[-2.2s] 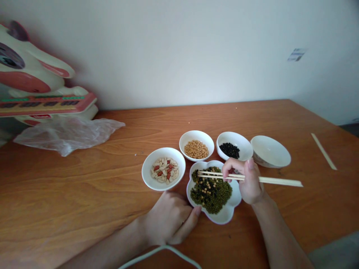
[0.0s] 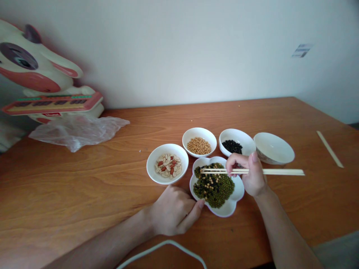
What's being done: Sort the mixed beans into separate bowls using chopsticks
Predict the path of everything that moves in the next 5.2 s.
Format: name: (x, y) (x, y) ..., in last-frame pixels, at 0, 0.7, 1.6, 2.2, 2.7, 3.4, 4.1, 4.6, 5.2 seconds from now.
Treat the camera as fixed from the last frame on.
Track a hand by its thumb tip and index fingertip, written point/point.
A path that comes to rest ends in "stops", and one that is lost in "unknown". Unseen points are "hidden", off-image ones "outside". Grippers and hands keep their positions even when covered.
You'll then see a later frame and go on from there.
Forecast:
pair of wooden chopsticks: (252, 171) (262, 168) (252, 165) (252, 163) (262, 168) (261, 167) (252, 170) stops
right hand: (253, 153)/(230, 176) (265, 148)/(238, 173) (253, 146)/(234, 170) (246, 146)/(231, 171) (262, 149)/(237, 172) (263, 150)/(238, 172) (257, 152)/(231, 175) stops

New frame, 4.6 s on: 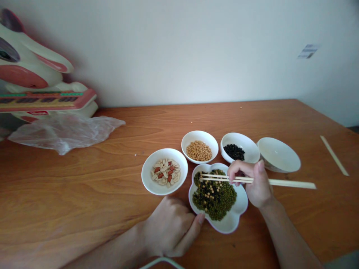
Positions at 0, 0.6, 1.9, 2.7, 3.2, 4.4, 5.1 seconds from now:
left hand: (201, 220)/(188, 234) (202, 219)/(189, 234) (200, 216)/(187, 233) (199, 214)/(187, 234) (197, 208)/(181, 230) stops
right hand: (261, 163)/(233, 185) (263, 163)/(233, 185) (268, 165)/(235, 184) (262, 165)/(232, 184) (266, 167)/(234, 185) (270, 165)/(236, 186) (263, 163)/(233, 186)

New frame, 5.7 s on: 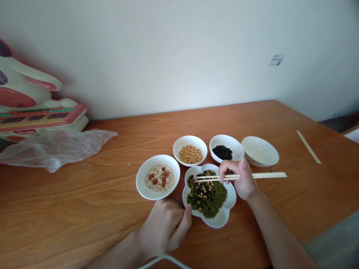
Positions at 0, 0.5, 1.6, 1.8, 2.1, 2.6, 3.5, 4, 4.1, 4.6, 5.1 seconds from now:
pair of wooden chopsticks: (240, 177) (240, 177) (263, 177) (255, 175) (263, 181) (241, 178) (242, 175) (267, 191) (266, 199) (276, 211) (259, 214)
right hand: (243, 160)/(222, 183) (244, 159)/(223, 184) (283, 161)/(239, 173) (273, 159)/(234, 170) (277, 163)/(236, 176) (242, 159)/(225, 188) (237, 154)/(229, 184) (258, 169)/(242, 196) (259, 176)/(245, 206) (281, 192)/(251, 208) (280, 205)/(246, 210)

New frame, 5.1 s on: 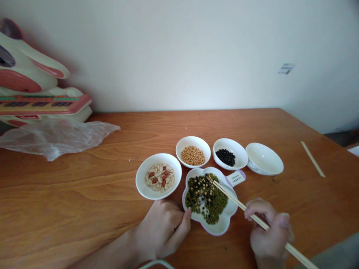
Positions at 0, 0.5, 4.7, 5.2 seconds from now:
pair of wooden chopsticks: (263, 224) (255, 223) (258, 240) (263, 230)
right hand: (286, 217)/(248, 219) (280, 220)/(248, 227) (271, 231)/(251, 246) (284, 220)/(247, 226)

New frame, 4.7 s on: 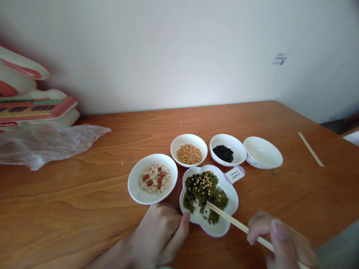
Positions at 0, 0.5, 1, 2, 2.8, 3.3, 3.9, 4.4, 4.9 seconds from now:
pair of wooden chopsticks: (261, 240) (266, 228) (262, 231) (269, 232) (274, 225) (275, 233) (280, 234) (281, 231) (268, 233)
right hand: (273, 229)/(254, 246) (287, 216)/(248, 224) (269, 214)/(244, 220) (256, 204)/(243, 210) (251, 207)/(239, 205) (253, 215)/(241, 209) (260, 217)/(250, 213) (273, 218)/(260, 209) (243, 207)/(235, 203)

